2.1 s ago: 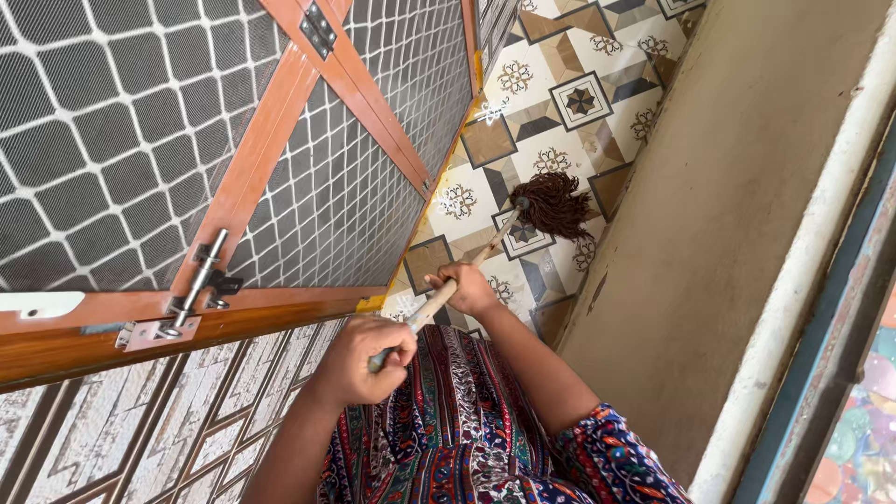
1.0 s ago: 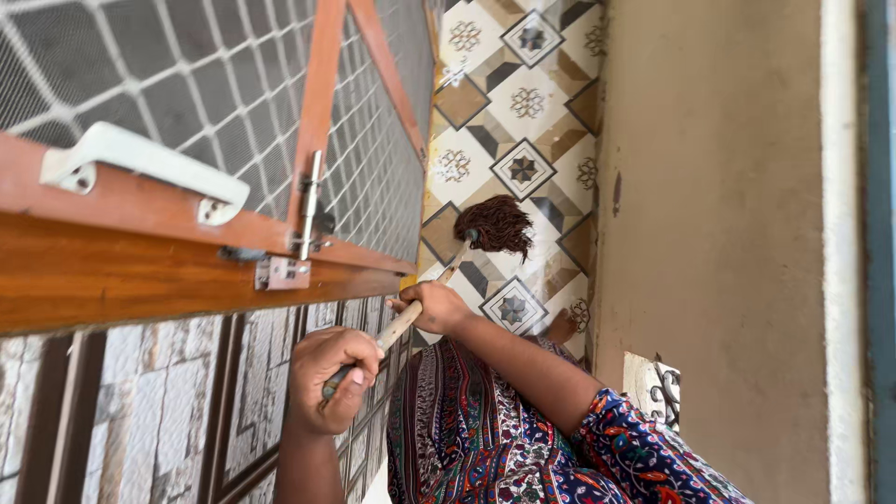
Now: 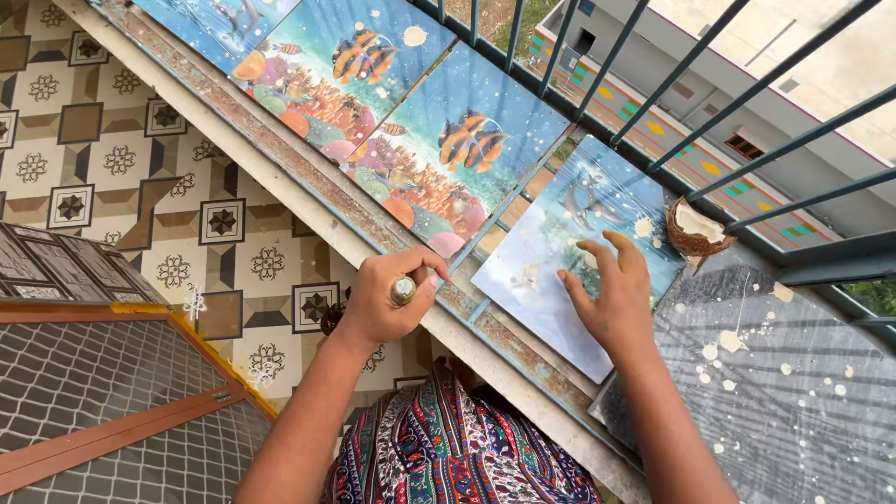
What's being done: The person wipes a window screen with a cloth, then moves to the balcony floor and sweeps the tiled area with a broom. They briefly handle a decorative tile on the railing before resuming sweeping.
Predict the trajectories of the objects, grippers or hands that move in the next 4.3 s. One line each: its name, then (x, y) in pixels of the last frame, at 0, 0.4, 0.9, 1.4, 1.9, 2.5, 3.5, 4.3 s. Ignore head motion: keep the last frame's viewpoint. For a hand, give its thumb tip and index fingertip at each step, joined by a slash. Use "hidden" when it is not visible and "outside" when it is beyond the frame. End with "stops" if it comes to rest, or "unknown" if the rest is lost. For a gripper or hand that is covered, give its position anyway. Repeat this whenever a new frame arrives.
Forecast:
string mop with wooden handle: (398, 294) (374, 286) (315, 250) (318, 256) (313, 249) (364, 308) (544, 451) (561, 478)
left hand: (433, 279)/(441, 276) (404, 282)/(416, 248) (350, 238)/(364, 217) (350, 242)/(370, 223) (349, 240)/(372, 220) (393, 301)/(423, 275) (566, 423)/(586, 396) (584, 434)/(598, 405)
right hand: (563, 273)/(583, 245) (567, 274)/(588, 246) (572, 276)/(590, 251) (576, 279)/(595, 256) (569, 271)/(587, 248) (572, 270)/(586, 250) (832, 494)/(870, 481) (823, 488)/(860, 482)

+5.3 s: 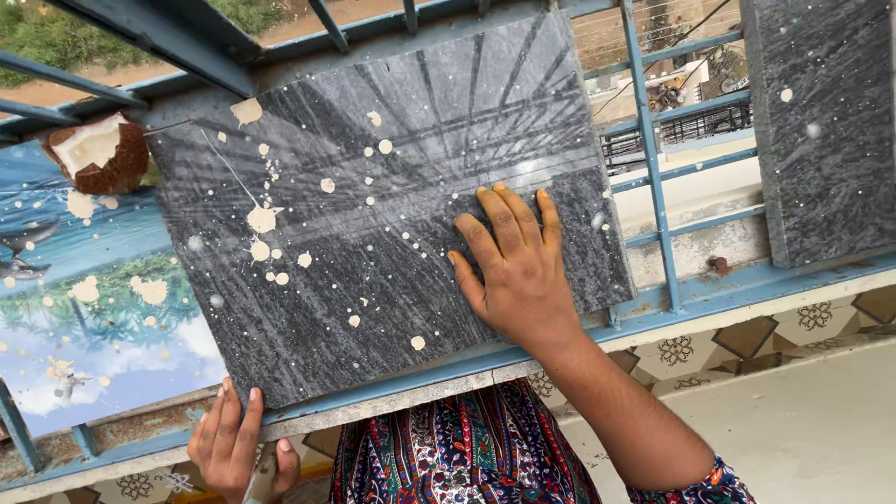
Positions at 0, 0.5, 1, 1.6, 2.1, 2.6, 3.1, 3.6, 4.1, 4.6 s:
string mop with wooden handle: (262, 479) (259, 477) (257, 475) outside outside outside outside outside outside outside
left hand: (277, 433)/(254, 392) (265, 419)/(223, 376) (267, 432)/(233, 388) outside outside outside outside outside outside outside
right hand: (453, 256)/(462, 219) (458, 267)/(464, 221) (462, 266)/(465, 225) (450, 271)/(453, 239) outside outside outside (453, 482)/(448, 481) outside (604, 457)/(596, 452)

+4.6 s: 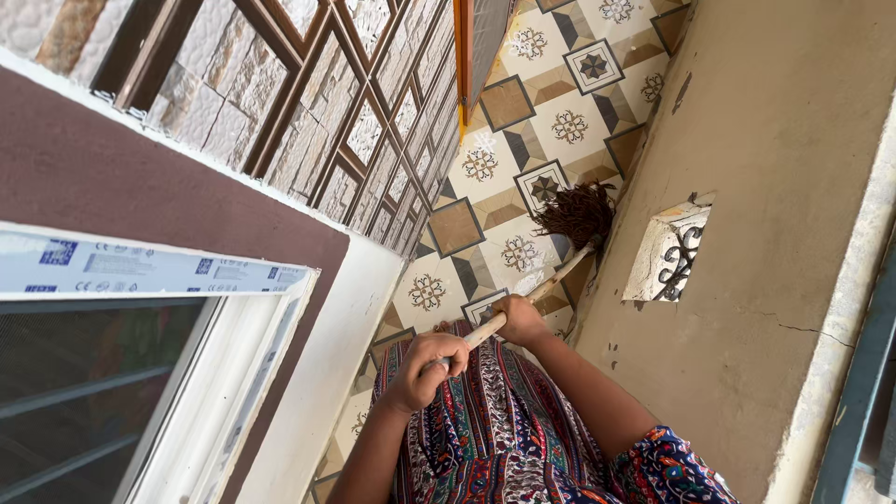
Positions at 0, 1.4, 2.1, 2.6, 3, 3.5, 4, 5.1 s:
string mop with wooden handle: (536, 294) (530, 353) (463, 426) (545, 389) (502, 339) (401, 379) (493, 369) (407, 489)
left hand: (446, 369)/(447, 368) (449, 447)/(448, 446) outside outside (428, 486)/(417, 479) outside (378, 501)/(383, 496) outside
right hand: (492, 325)/(497, 320) (485, 365)/(487, 357) (448, 363)/(452, 365) (500, 388)/(521, 377) (462, 356)/(466, 346) (367, 416)/(359, 399) (460, 384)/(462, 374) (373, 462)/(380, 443)

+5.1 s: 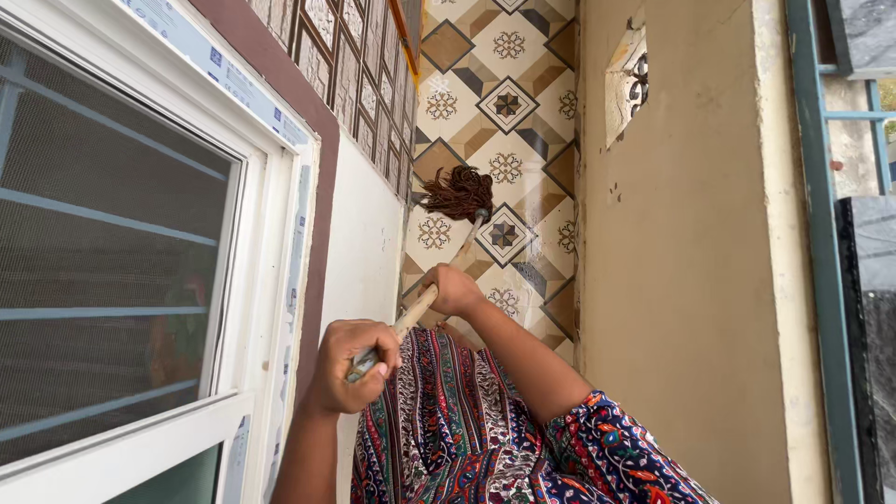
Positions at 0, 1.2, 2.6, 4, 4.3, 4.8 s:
string mop with wooden handle: (454, 263) (496, 331) (492, 345) (479, 357) (454, 342) (362, 455)
left hand: (383, 367)/(383, 365) (474, 500)/(466, 499) (427, 478)/(426, 482) outside (397, 501)/(393, 494) outside
right hand: (424, 299)/(425, 288) (466, 345)/(484, 351) (480, 360)/(489, 354) (488, 383)/(476, 360) (435, 367)/(448, 357) outside/(347, 493)

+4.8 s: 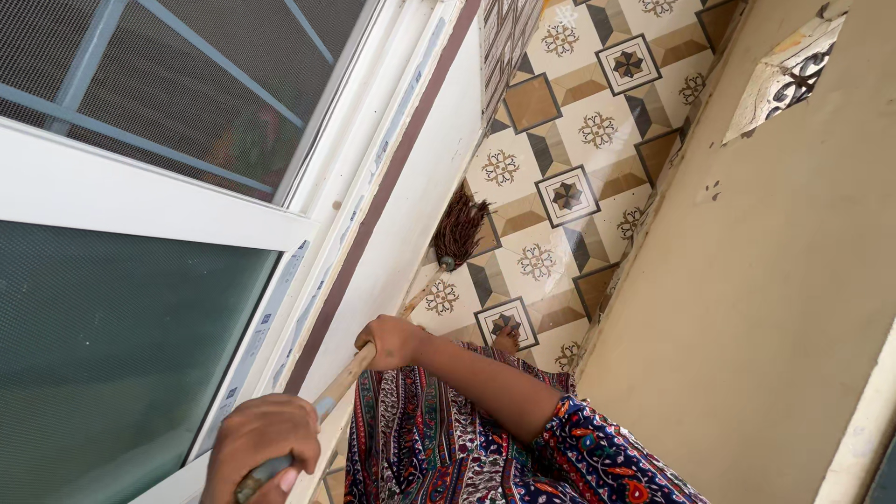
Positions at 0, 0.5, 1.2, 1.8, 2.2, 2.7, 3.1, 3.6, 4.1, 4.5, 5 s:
string mop with wooden handle: (402, 315) (512, 297) (368, 357) (462, 445) outside outside (406, 471) outside outside outside outside
left hand: (296, 464)/(292, 466) (392, 404)/(394, 402) outside outside outside outside outside outside outside outside outside
right hand: (362, 365)/(362, 350) (466, 322)/(469, 312) (355, 351)/(375, 354) (427, 416)/(435, 412) (463, 446)/(470, 457) (421, 472)/(431, 486) (379, 459)/(393, 456) outside outside outside outside

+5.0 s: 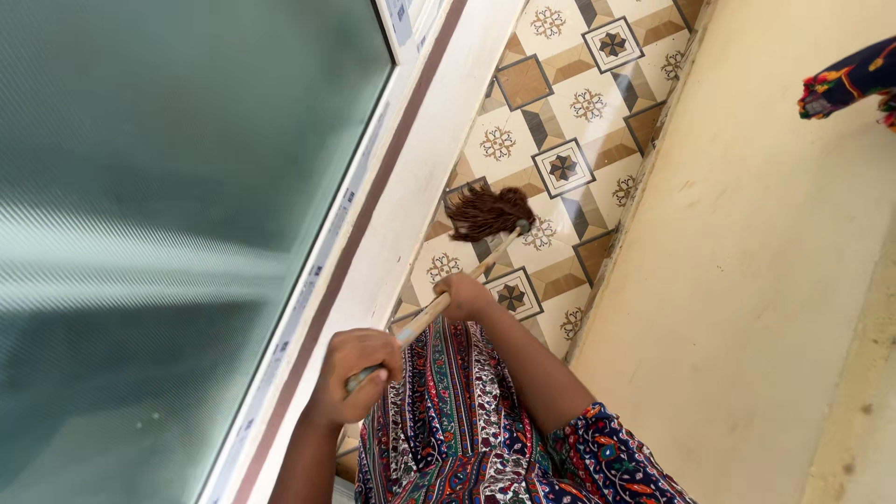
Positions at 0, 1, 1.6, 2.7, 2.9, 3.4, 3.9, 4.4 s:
string mop with wooden handle: (472, 274) (420, 394) (482, 392) outside outside outside outside outside
left hand: (382, 377)/(387, 377) outside outside outside outside outside outside outside
right hand: (441, 313)/(440, 300) (393, 425)/(412, 413) (450, 406)/(454, 399) outside outside outside outside outside

